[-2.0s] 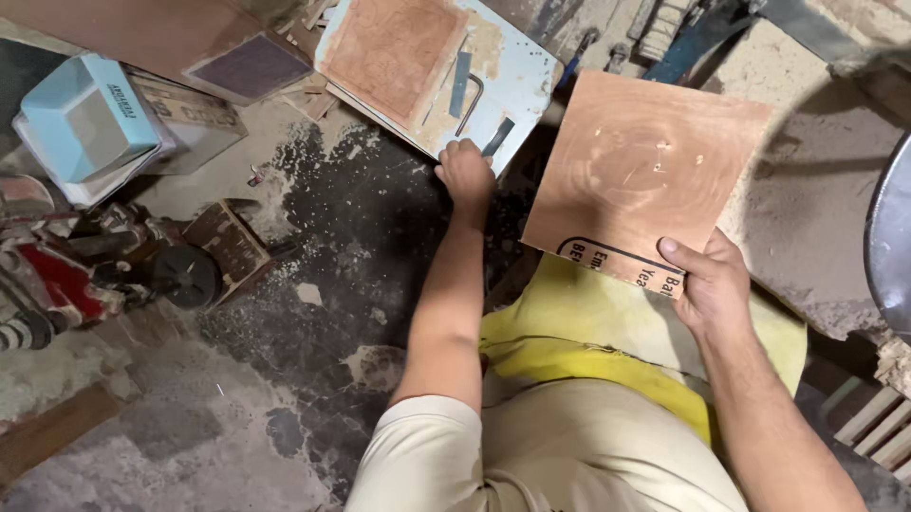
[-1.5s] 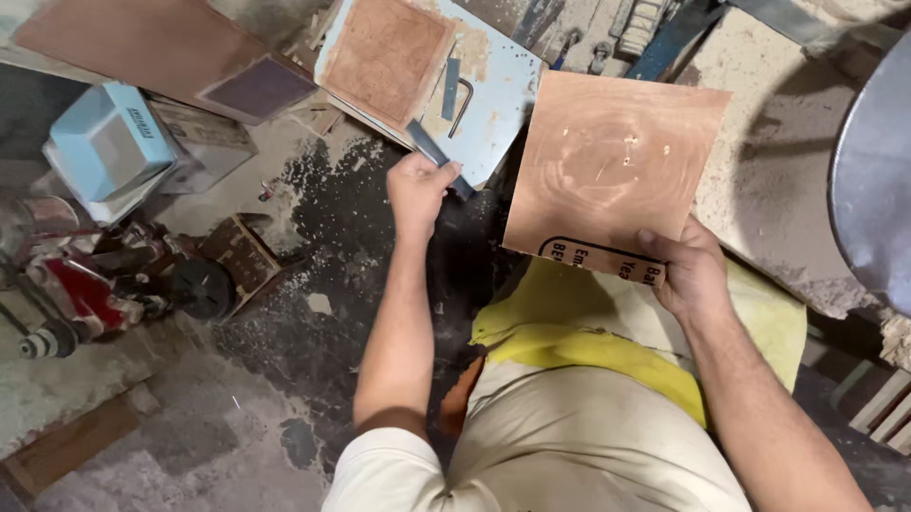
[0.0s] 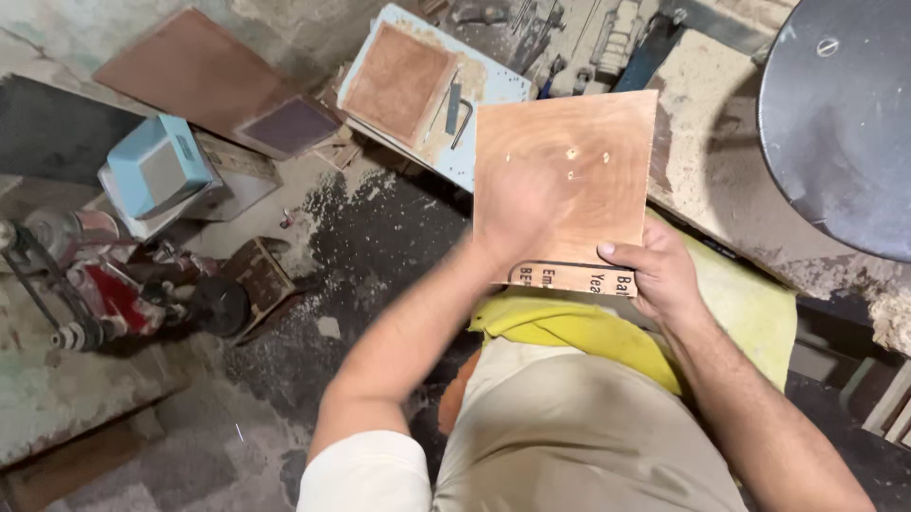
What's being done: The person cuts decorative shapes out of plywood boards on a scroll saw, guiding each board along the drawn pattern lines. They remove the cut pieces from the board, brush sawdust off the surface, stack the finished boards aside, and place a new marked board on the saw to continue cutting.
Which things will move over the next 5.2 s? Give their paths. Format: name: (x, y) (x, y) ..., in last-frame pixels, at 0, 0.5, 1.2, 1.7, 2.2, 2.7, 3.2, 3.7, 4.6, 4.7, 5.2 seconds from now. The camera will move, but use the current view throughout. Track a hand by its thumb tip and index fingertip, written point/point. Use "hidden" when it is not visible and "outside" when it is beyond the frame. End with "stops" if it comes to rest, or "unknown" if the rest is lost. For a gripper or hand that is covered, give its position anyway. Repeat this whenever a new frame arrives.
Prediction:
plywood board with drawn pattern: (562, 193) (569, 197) (576, 195) (578, 190) (608, 150) (590, 180) (589, 183) (483, 276) (564, 220) stops
long flat metal scraper blade: (597, 198) (546, 196) (557, 218) (569, 213) (581, 158) (550, 169) (575, 202) (603, 142) (519, 183) (515, 183) (495, 184)
left hand: (546, 169)/(542, 164) (534, 225)/(544, 195) (566, 227)/(558, 187) (579, 216)/(567, 173) (582, 154)/(588, 116) (554, 182)/(543, 141) (581, 213)/(570, 162) (602, 166)/(599, 111) (532, 211)/(536, 178) (544, 219)/(544, 186) (504, 219)/(505, 177)
right hand: (603, 248)/(594, 221) (614, 253)/(605, 219) (606, 261)/(604, 223) (600, 261)/(598, 222) (623, 233)/(625, 194) (619, 243)/(614, 205) (612, 252)/(613, 211) (560, 311)/(559, 289) (609, 275)/(606, 235) stops

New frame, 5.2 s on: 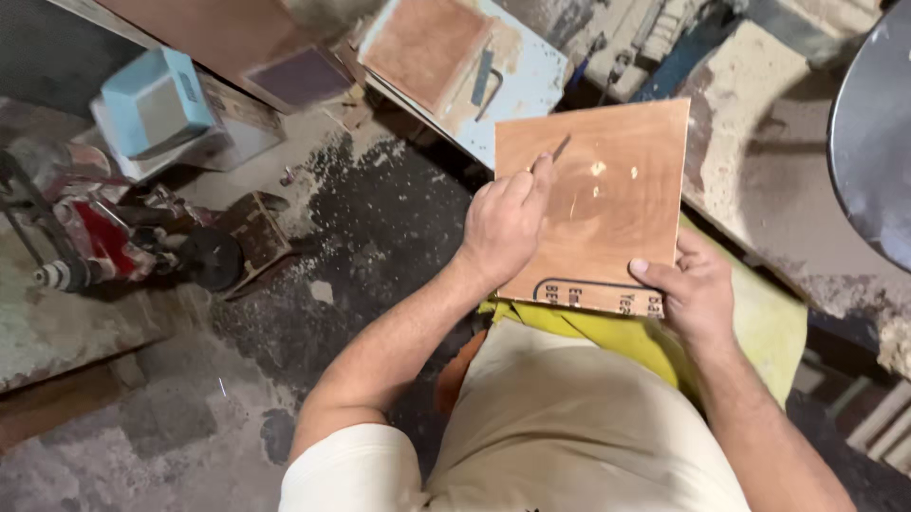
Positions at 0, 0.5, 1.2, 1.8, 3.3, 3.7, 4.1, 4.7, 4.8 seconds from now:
plywood board with drawn pattern: (591, 208) (598, 207) (605, 205) (639, 205) (772, 222) (711, 242) (687, 201) (640, 162) (641, 162)
long flat metal scraper blade: (547, 162) (586, 208) (509, 181) (474, 169) (525, 112) stops
left hand: (538, 201)/(547, 156) (563, 245)/(584, 204) (560, 209)/(565, 199) (476, 165)/(475, 153) (499, 371)/(532, 367) (691, 342)/(703, 301) (644, 233)/(653, 242) (596, 198)/(604, 205) (599, 201)/(606, 208)
right hand: (636, 265)/(637, 231) (645, 269)/(646, 228) (649, 267)/(650, 226) (676, 263)/(680, 227) (793, 312)/(817, 284) (741, 329)/(751, 289) (787, 399)/(792, 370) outside outside

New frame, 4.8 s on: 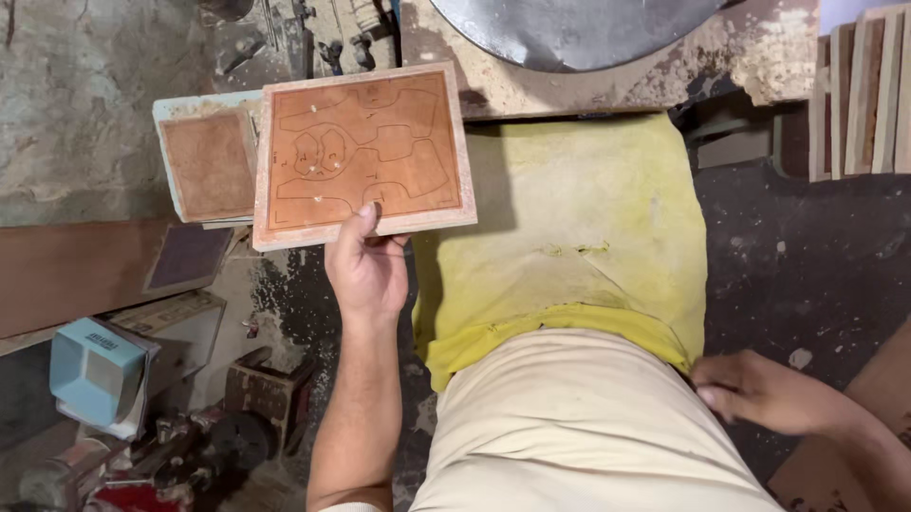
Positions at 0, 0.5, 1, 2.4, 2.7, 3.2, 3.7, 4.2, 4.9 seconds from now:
plywood board with drawn pattern: (364, 154) (401, 144) (431, 160) (640, 5) outside outside outside outside outside
left hand: (364, 210)/(375, 211) (408, 226)/(400, 200) (416, 264)/(414, 221) outside outside outside outside outside outside
right hand: (694, 391)/(697, 400) (693, 369)/(690, 379) (718, 208)/(713, 196) (757, 38)/outside outside outside outside outside outside

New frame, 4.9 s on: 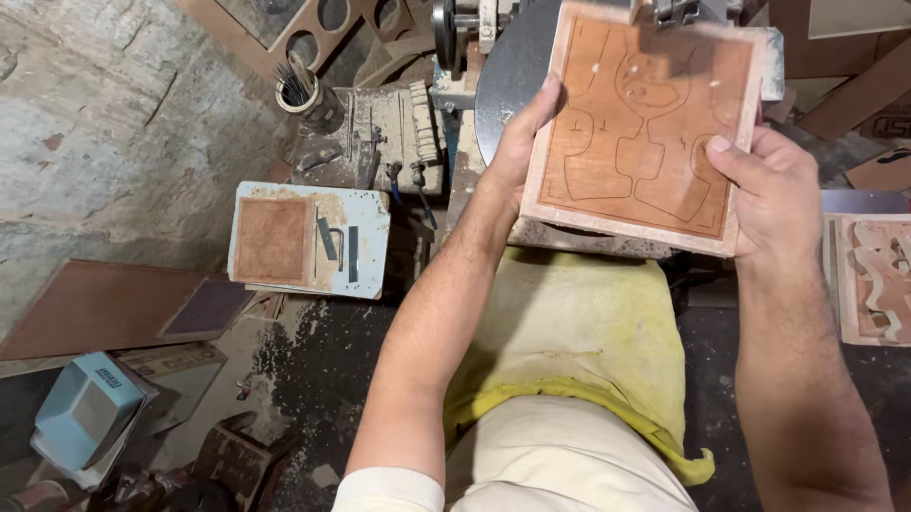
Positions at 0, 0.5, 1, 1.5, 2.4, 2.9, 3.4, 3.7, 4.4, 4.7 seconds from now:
plywood board with drawn pattern: (645, 125) (630, 142) (624, 147) (624, 148) (629, 142) (633, 134) (626, 93) (638, 91) (634, 95) (634, 103)
left hand: (549, 79)/(597, 82) (561, 127)/(542, 109) (605, 120)/(589, 83) (635, 109)/(623, 53) (636, 106)/(644, 77) (597, 96)/(595, 46) (575, 154)/(548, 132) (586, 80)/(578, 30) (572, 84)/(562, 39) (571, 92)/(554, 47)
right hand: (717, 143)/(710, 128) (683, 154)/(706, 137) (718, 63)/(747, 40) (696, 65)/(690, 57) (668, 108)/(660, 97) unknown

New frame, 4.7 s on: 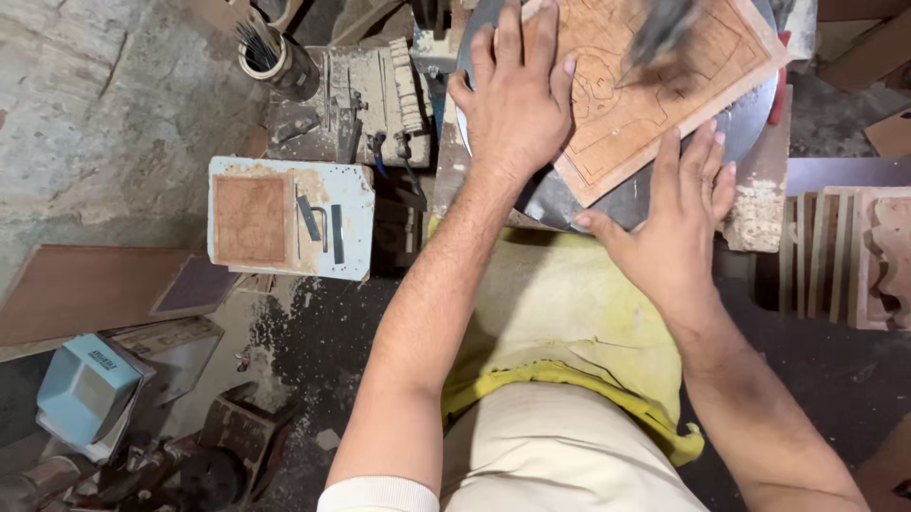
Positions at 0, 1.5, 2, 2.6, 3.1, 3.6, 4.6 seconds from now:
plywood board with drawn pattern: (641, 78) (642, 68) (637, 66) (618, 62) (598, 57) (585, 62) (584, 86)
left hand: (568, 64)/(548, 8) (562, 72)/(562, 8) (563, 65)/(558, 2) (548, 81)/(536, 22) (538, 109)/(518, 50) (552, 98)/(539, 38) (572, 85)/(541, 11)
right hand: (584, 215)/(678, 134) (594, 217)/(682, 124) (597, 211)/(684, 112) (632, 156)/(693, 91) (651, 128)/(686, 66) (665, 103)/(675, 38) (646, 180)/(683, 59)

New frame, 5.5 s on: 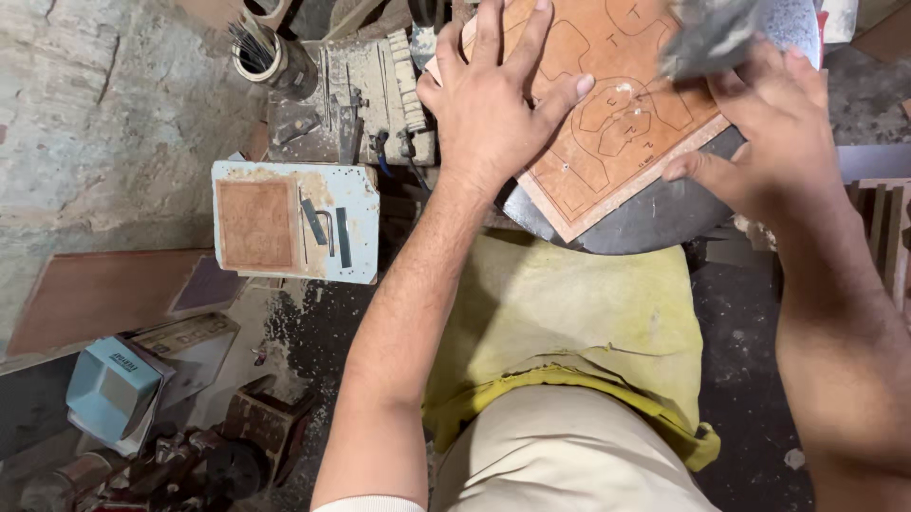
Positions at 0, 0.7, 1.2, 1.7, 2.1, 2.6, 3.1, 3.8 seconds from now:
plywood board with drawn pattern: (601, 91) (614, 94) (604, 102) (593, 111) (584, 115) (584, 119) (587, 121) (591, 113)
left hand: (584, 94)/(543, 12) (558, 97)/(530, 32) (540, 109)/(522, 49) (535, 136)/(512, 75) (534, 168)/(507, 106) (549, 197)/(513, 137) (551, 201)/(517, 142) (548, 186)/(517, 127)
right hand: (669, 177)/(710, 75) (648, 186)/(713, 72) (666, 171)/(691, 62) (680, 102)/(706, 28) (695, 98)/(682, 52) (682, 87)/(672, 84) (686, 83)/(677, 52) (690, 79)/(685, 59)

